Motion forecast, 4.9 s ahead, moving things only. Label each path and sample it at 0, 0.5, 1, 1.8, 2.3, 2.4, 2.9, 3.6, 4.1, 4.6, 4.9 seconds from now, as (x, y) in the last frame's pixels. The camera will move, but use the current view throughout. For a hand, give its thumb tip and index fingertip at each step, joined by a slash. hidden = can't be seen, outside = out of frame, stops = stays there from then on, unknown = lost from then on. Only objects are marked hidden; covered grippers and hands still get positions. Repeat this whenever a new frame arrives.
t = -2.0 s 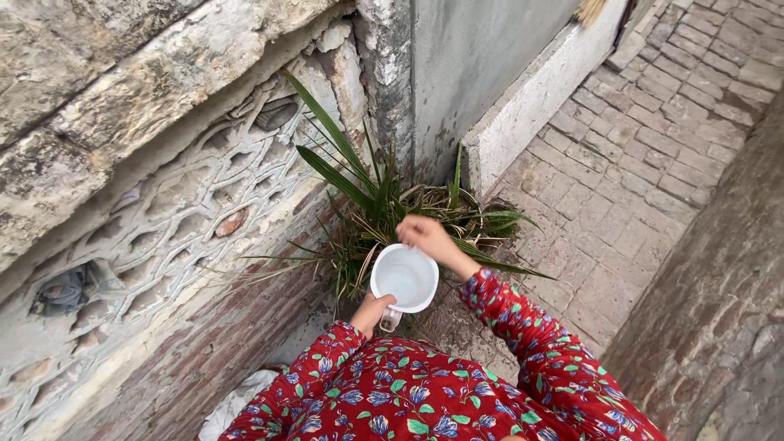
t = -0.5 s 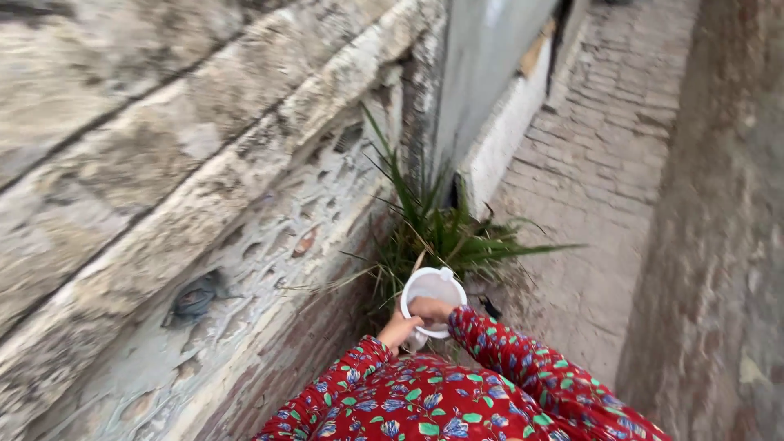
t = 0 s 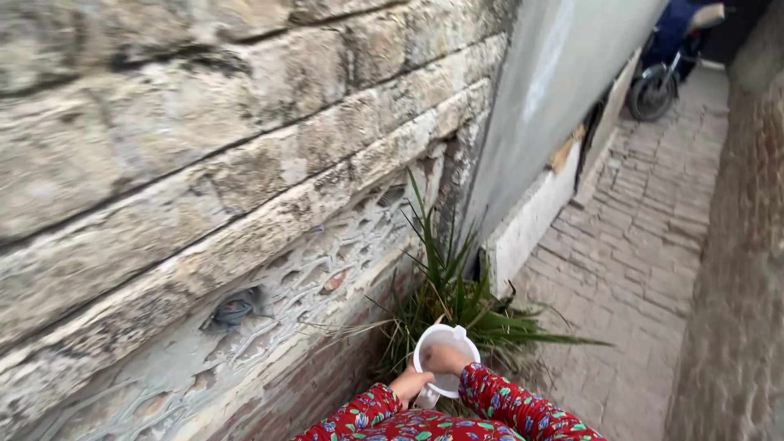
white plastic jug: (446, 359) (436, 340) (429, 344) (392, 342) (391, 341) (396, 341) (411, 347) (389, 348) (388, 352) (390, 348) (394, 347)
left hand: (434, 377)/(428, 352) (427, 360)/(419, 339) (421, 366)/(416, 348) (392, 366)/(382, 354) (389, 366)/(383, 355) (393, 365)/(390, 357) (404, 372)/(397, 355) (389, 372)/(375, 356) (388, 376)/(375, 365) (389, 372)/(375, 360) (393, 369)/(378, 356)
right hand: (422, 361)/(423, 359) (411, 342)/(408, 348) (449, 257)/(454, 264) (460, 268)/(454, 264) (453, 297)/(446, 283) (444, 295)/(438, 284) (402, 368)/(404, 367) (435, 266)/(434, 277) (439, 270)/(439, 277) (448, 295)/(448, 291) (456, 308)/(454, 294)

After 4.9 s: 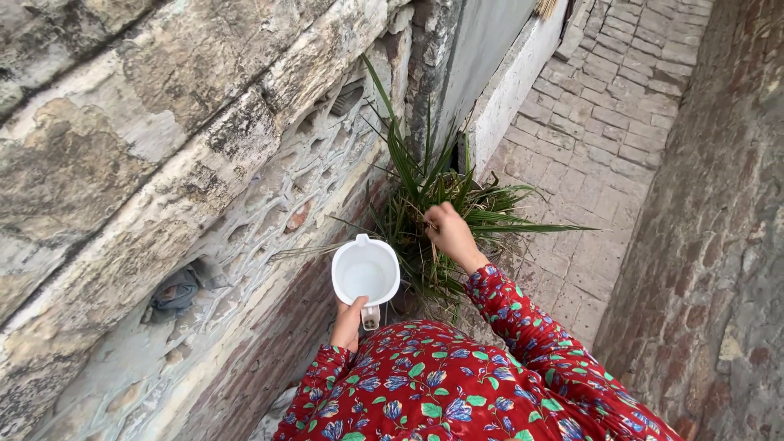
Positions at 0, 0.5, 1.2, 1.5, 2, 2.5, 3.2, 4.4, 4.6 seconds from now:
white plastic jug: (365, 273) (381, 258) (402, 252) (404, 253) (400, 253) (405, 243) (446, 245) (509, 282) (502, 270)
left hand: (365, 297)/(350, 283) (375, 284)/(365, 267) (394, 273)/(388, 257) (396, 273)/(389, 257) (395, 275)/(387, 259) (398, 268)/(390, 252) (431, 267)/(424, 248) (339, 303)/(356, 295) (357, 280)/(369, 270)
right hand: (429, 232)/(427, 217) (428, 240)/(425, 219) (419, 272)/(421, 268) (414, 276)/(417, 274) (491, 274)/(485, 269) unknown

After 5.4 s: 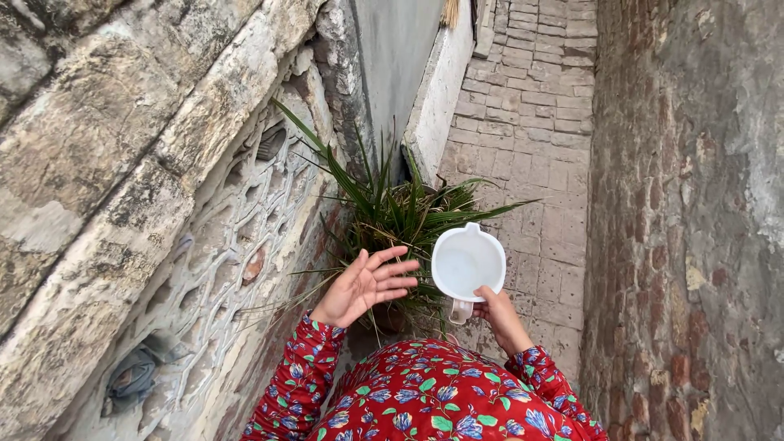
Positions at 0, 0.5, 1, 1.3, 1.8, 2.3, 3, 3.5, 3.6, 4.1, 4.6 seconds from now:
white plastic jug: (468, 263) (443, 270) (432, 279) (425, 280) (424, 281) (424, 282) (425, 281) (423, 286) (420, 288) (411, 305) (383, 317)
left hand: (366, 249)/(405, 248) (402, 284)/(393, 249) (423, 277)/(425, 259) (430, 297)/(433, 285) (437, 299)/(435, 284) (431, 298)/(430, 294) (416, 238)/(411, 237) (408, 283)/(401, 268) (404, 293)/(400, 280) (394, 317)/(388, 294) (373, 334)/(366, 319)
right hand: (478, 290)/(471, 288) (458, 293)/(456, 285) (447, 299)/(447, 278) (444, 300)/(444, 279) (444, 301)/(445, 280) (443, 301)/(443, 278) (442, 301)/(443, 283) (443, 300)/(444, 278) (442, 301)/(445, 274) (392, 300)/(395, 299) (372, 277)/(383, 282)

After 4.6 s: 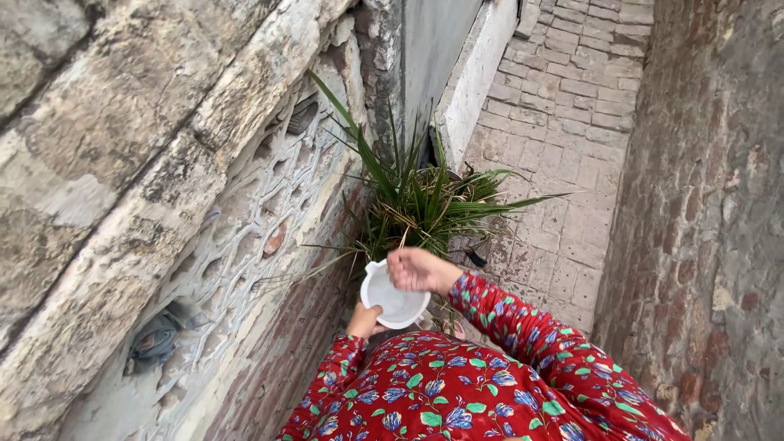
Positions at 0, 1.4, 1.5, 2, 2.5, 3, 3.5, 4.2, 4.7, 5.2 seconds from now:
white plastic jug: (394, 294) (329, 330) (331, 327) (366, 310) (451, 271) (467, 254) (454, 263) (444, 276) stops
left hand: (382, 309)/(377, 293) (323, 354)/(323, 340) (324, 351)/(324, 339) (352, 329)/(356, 321) (434, 283)/(427, 262) (455, 265)/(444, 249) (448, 276)/(433, 266) (439, 289)/(430, 286) (437, 293)/(419, 287) (439, 288)/(424, 283)
right hand: (391, 253)/(402, 260) (423, 163)/(412, 159) (411, 195)/(410, 188) (437, 212)/(432, 202) (436, 257)/(429, 252) (461, 240)/(464, 242) (504, 105)/(507, 105) (513, 78)/(513, 79) (518, 83)/(512, 85) (521, 91)/(515, 91)

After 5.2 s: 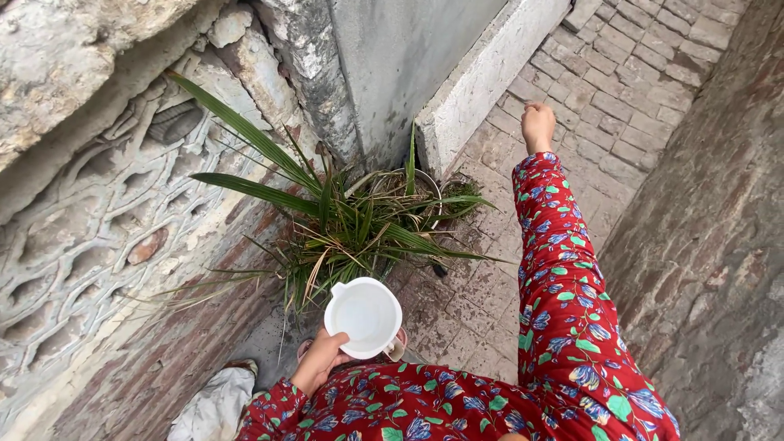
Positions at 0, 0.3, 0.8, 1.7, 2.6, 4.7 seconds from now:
white plastic jug: (363, 317) (373, 310) (397, 306) (377, 308) (281, 325) (276, 317)
left hand: (348, 336)/(342, 319) (355, 329)/(347, 310) (374, 321)/(367, 290) (356, 325)/(347, 295) (261, 350)/(272, 331) (257, 342)/(268, 323)
right hand: (531, 109)/(524, 107) (484, 142)/(482, 136) (379, 313)/(386, 313) (360, 287)/(351, 284) (383, 264)/(392, 250) unknown

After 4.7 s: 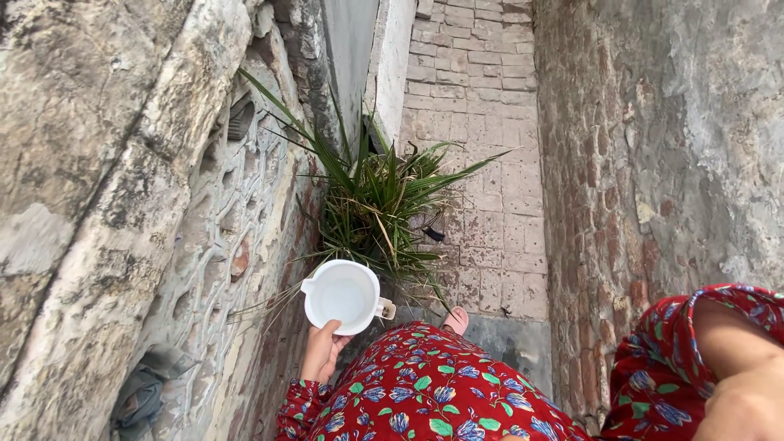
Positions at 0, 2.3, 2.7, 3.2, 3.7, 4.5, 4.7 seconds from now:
white plastic jug: (342, 298) (340, 304) (332, 323) (321, 348) (317, 350) (321, 338) (321, 337)
left hand: (338, 321)/(335, 310) (337, 330)/(333, 318) (329, 348)/(324, 338) (318, 371)/(312, 364) (315, 374)/(307, 369) (318, 364)/(315, 354) (318, 362)/(315, 354)

